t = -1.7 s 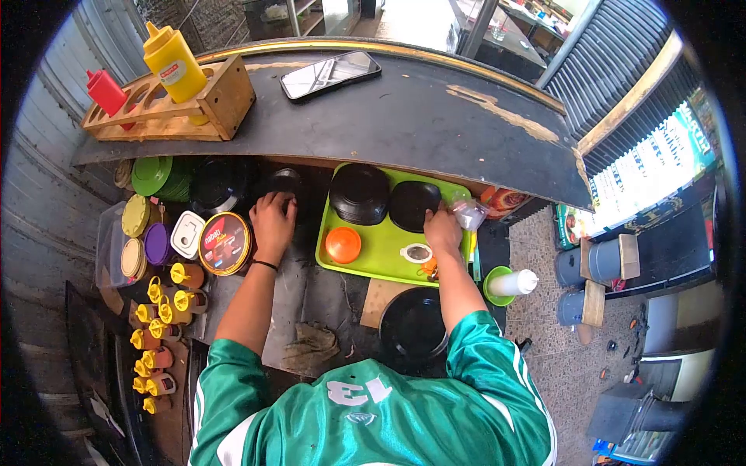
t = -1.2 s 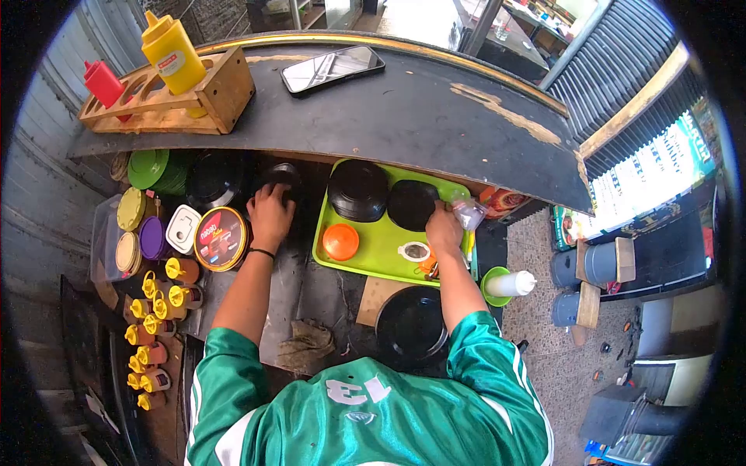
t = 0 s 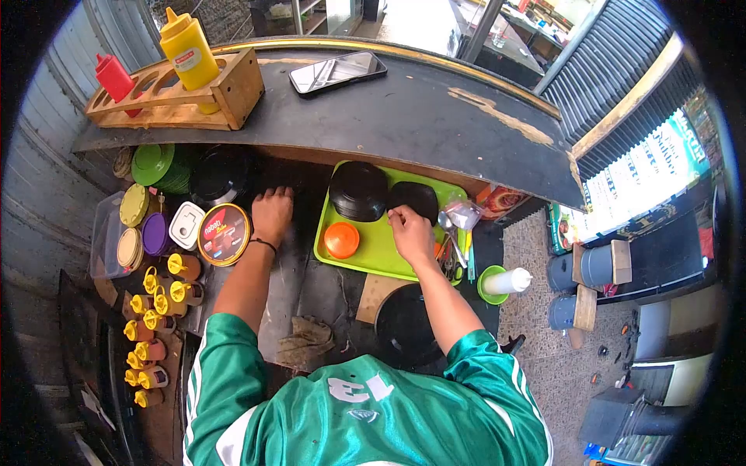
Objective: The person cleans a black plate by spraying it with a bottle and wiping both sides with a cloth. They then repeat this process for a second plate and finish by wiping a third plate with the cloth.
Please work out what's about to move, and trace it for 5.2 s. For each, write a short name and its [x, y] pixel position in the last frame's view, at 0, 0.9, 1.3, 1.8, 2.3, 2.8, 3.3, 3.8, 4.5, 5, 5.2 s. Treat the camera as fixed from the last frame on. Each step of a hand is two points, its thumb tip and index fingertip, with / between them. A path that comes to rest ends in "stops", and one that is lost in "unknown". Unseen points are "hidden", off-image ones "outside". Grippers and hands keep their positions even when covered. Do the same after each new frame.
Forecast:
small square black dish: [283, 182] [433, 197] [416, 203] [416, 204] [416, 204] hidden hidden hidden hidden hidden hidden
small square black dish: hidden [281, 182] [284, 184] [278, 183] [366, 193] [417, 203] [415, 202] [415, 202] hidden hidden hidden
small square black dish: hidden hidden hidden hidden [284, 188] [284, 188] [286, 186] [295, 177] [417, 192] [418, 203] [415, 203]
left hand: [285, 201]/[285, 196] [297, 208]/[295, 184] [287, 203]/[287, 183] [283, 191]/[278, 189] [351, 238]/[362, 223] [289, 205]/[290, 188] [285, 211]/[284, 202] [298, 198]/[298, 190] [325, 210]/[319, 206] [296, 207]/[288, 184] [293, 218]/[292, 182]
right hand: [391, 212]/[393, 214] [450, 205]/[454, 200] [433, 210]/[444, 208] [422, 206]/[423, 206] [386, 206]/[386, 198] [440, 209]/[447, 205] [436, 211]/[441, 207] [409, 204]/[407, 206] [440, 203]/[438, 201] [445, 206]/[455, 201] [436, 210]/[447, 205]

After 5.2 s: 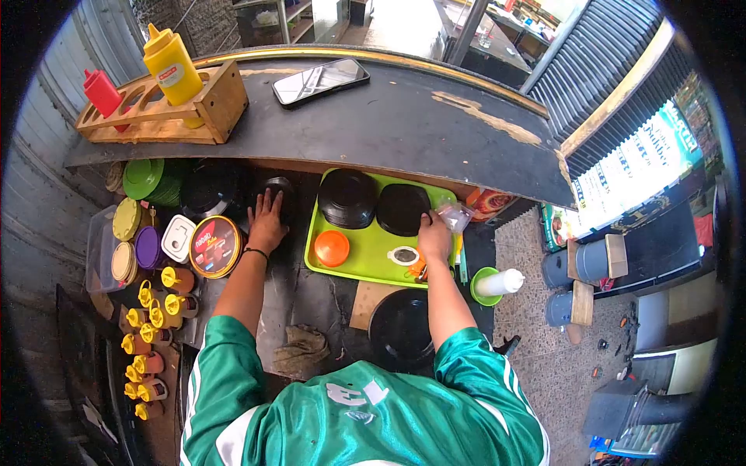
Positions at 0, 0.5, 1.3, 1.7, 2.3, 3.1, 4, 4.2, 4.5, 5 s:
small square black dish: [275, 197] [271, 200] [393, 205] [406, 209] [405, 211] [405, 211] hidden hidden hidden hidden
small square black dish: hidden hidden [271, 201] [271, 201] [273, 201] [348, 203] [404, 208] stops
left hand: [283, 228]/[280, 192] [277, 221]/[276, 205] [323, 242]/[332, 229] [285, 206]/[276, 192] [283, 225]/[278, 205] [355, 241]/[355, 226] [279, 213]/[276, 204] [283, 218]/[279, 197] [285, 227]/[283, 198] [274, 217]/[276, 195]
right hand: [425, 215]/[436, 209] [425, 209]/[429, 207] [416, 209]/[425, 203] [425, 213]/[436, 210] [421, 219]/[432, 214] [368, 208]/[370, 206] [424, 219]/[433, 215] stops

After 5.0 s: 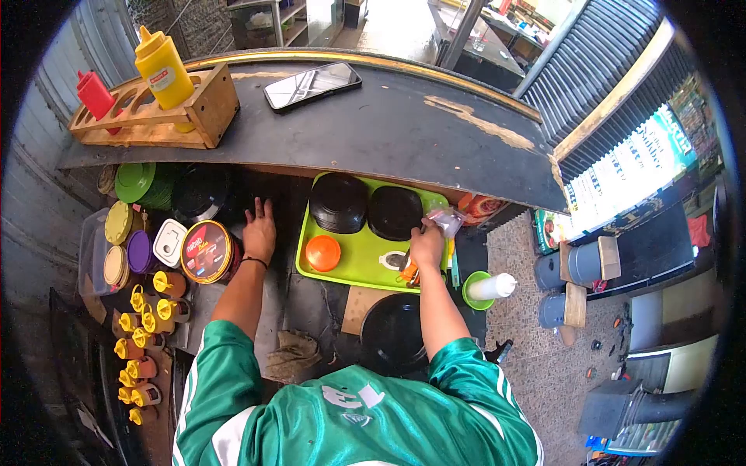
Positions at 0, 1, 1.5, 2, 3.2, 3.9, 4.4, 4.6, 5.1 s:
olive-brown cloth: [293, 355] [293, 355] [293, 355] [293, 355] [282, 366] [303, 347] [294, 348] [276, 353] [272, 356]
clear spray bottle with black trigger: [492, 352] [492, 352] [492, 352] [492, 352] [492, 352] [492, 352] [492, 352] [492, 352] [452, 368]
wafer tub with red and yellow lid: [206, 252] [206, 252] [206, 252] [207, 252] [190, 312] stops
small square black dish: [263, 204] [396, 212] stops
left hand: [265, 222]/[267, 199] [325, 272]/[326, 265] [277, 294]/[277, 293] [237, 291]/[199, 265] [197, 360]/[191, 360] [246, 356]/[236, 337] [226, 340]/[276, 332] [228, 340]/[270, 336] [237, 344]/[249, 342]
right hand: [416, 228]/[425, 220] [420, 208]/[424, 208] [419, 220]/[423, 219] [333, 268]/[334, 265] [281, 371]/[279, 356] [313, 357]/[319, 347] [468, 370]/[506, 381] [471, 355]/[513, 358] [470, 353]/[496, 340]

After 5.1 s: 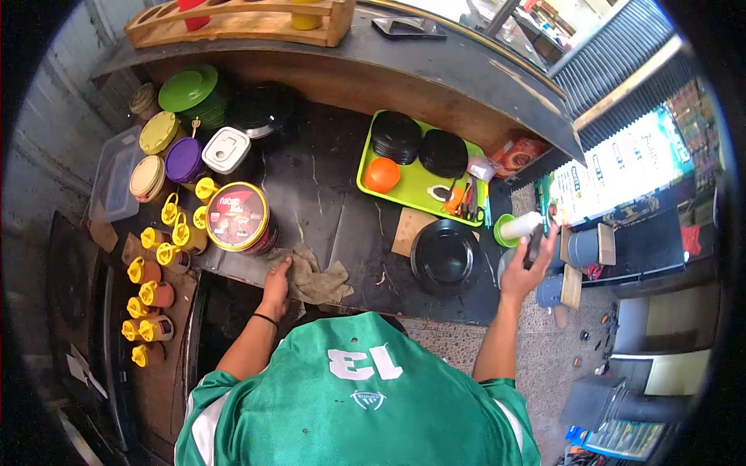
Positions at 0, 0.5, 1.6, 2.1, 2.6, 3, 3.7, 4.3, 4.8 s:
round black plate: [262, 111] [262, 111] [262, 111] [262, 111] [262, 111] [262, 111] [273, 103] [267, 99] [315, 195]
olive-brown cloth: [315, 277] [317, 276] [315, 277] [315, 273] [324, 263] stops
clear spray bottle with black trigger: [518, 259] [362, 231] [383, 277] [424, 312] [491, 309] [503, 318] [500, 302] [505, 302] [503, 319]
left hand: [287, 257]/[295, 258] [288, 258]/[296, 266] [292, 258]/[299, 269] [317, 255]/[313, 264] [329, 195]/[315, 189] [288, 122]/[280, 95] [278, 118]/[294, 102] [266, 91]/[282, 69] [302, 218]/[283, 196]
right hand: [533, 241]/[552, 230] [335, 177]/[333, 173] [364, 245]/[359, 236] [424, 281]/[422, 272] [516, 286]/[520, 276] [531, 300]/[535, 293] [527, 288]/[531, 282] [533, 286]/[538, 280] [500, 290]/[498, 283]

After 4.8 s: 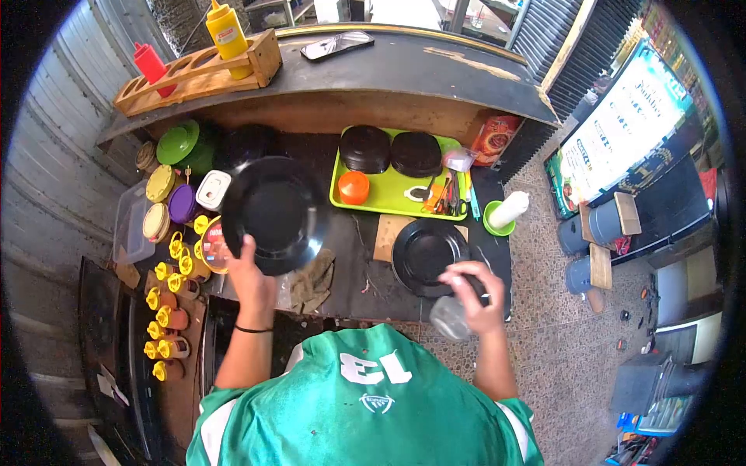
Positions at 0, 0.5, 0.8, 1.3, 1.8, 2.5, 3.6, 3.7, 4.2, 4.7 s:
round black plate: [275, 216] [348, 268] [346, 256] [355, 265] [291, 296] hidden [312, 269] [314, 270] [317, 258] [273, 222]
olive-brown cloth: [312, 283] hidden hidden hidden hidden [315, 274] [307, 292] [308, 294] [299, 225] [288, 277]
clear spray bottle with black trigger: [456, 311] [425, 323] [440, 339] [476, 312] [499, 279] stops
left hand: [246, 234]/[236, 219] [317, 286]/[325, 276] [317, 279]/[337, 271] [313, 283]/[343, 266] [259, 294]/[281, 273] unknown
right hand: [456, 279]/[452, 272] [399, 310]/[395, 306] [426, 328]/[419, 323] [494, 283]/[494, 278] [511, 266]/[532, 257] [319, 296]/[318, 284] [287, 327]/[293, 274] [274, 324]/[298, 262] [268, 245]/[275, 207] [267, 306]/[239, 279]

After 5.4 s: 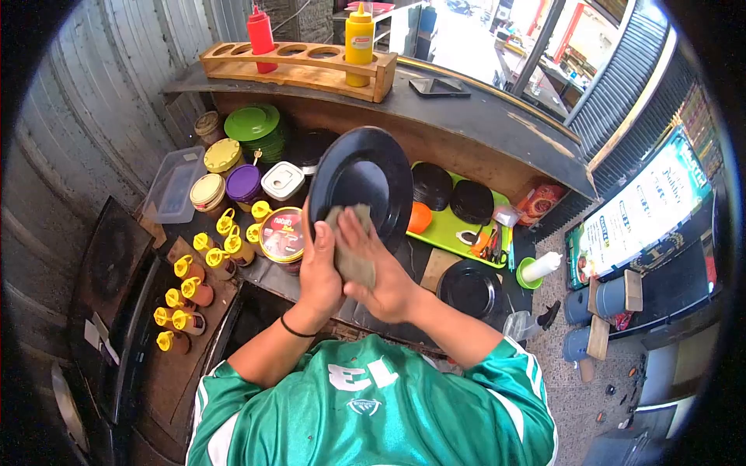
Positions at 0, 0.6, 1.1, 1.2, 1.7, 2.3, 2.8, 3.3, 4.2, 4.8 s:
round black plate: [360, 195] [369, 209] [417, 254] [412, 248] [404, 218] [433, 244] [442, 221] [470, 283] [486, 296] [484, 280]
olive-brown cloth: [353, 246] [356, 264] [442, 173] [433, 174] [465, 285] [480, 241] [445, 302] [514, 335] [510, 347] [483, 318]
left hand: [317, 225]/[330, 205] [325, 234]/[335, 217] [346, 234]/[368, 227] [344, 228]/[367, 220] [332, 212]/[358, 202] [375, 225]/[393, 224] [377, 215]/[391, 212] [429, 263]/[432, 270] [447, 285]/[438, 279] [375, 170]/[375, 172]
right hand: [350, 271]/[344, 217] [360, 271]/[357, 224] [492, 200]/[438, 179] [469, 200]/[419, 185] [476, 262]/[439, 231] [451, 197]/[434, 170] [415, 277]/[410, 257] [515, 324]/[509, 306] [525, 338]/[522, 322] [492, 300]/[469, 287]

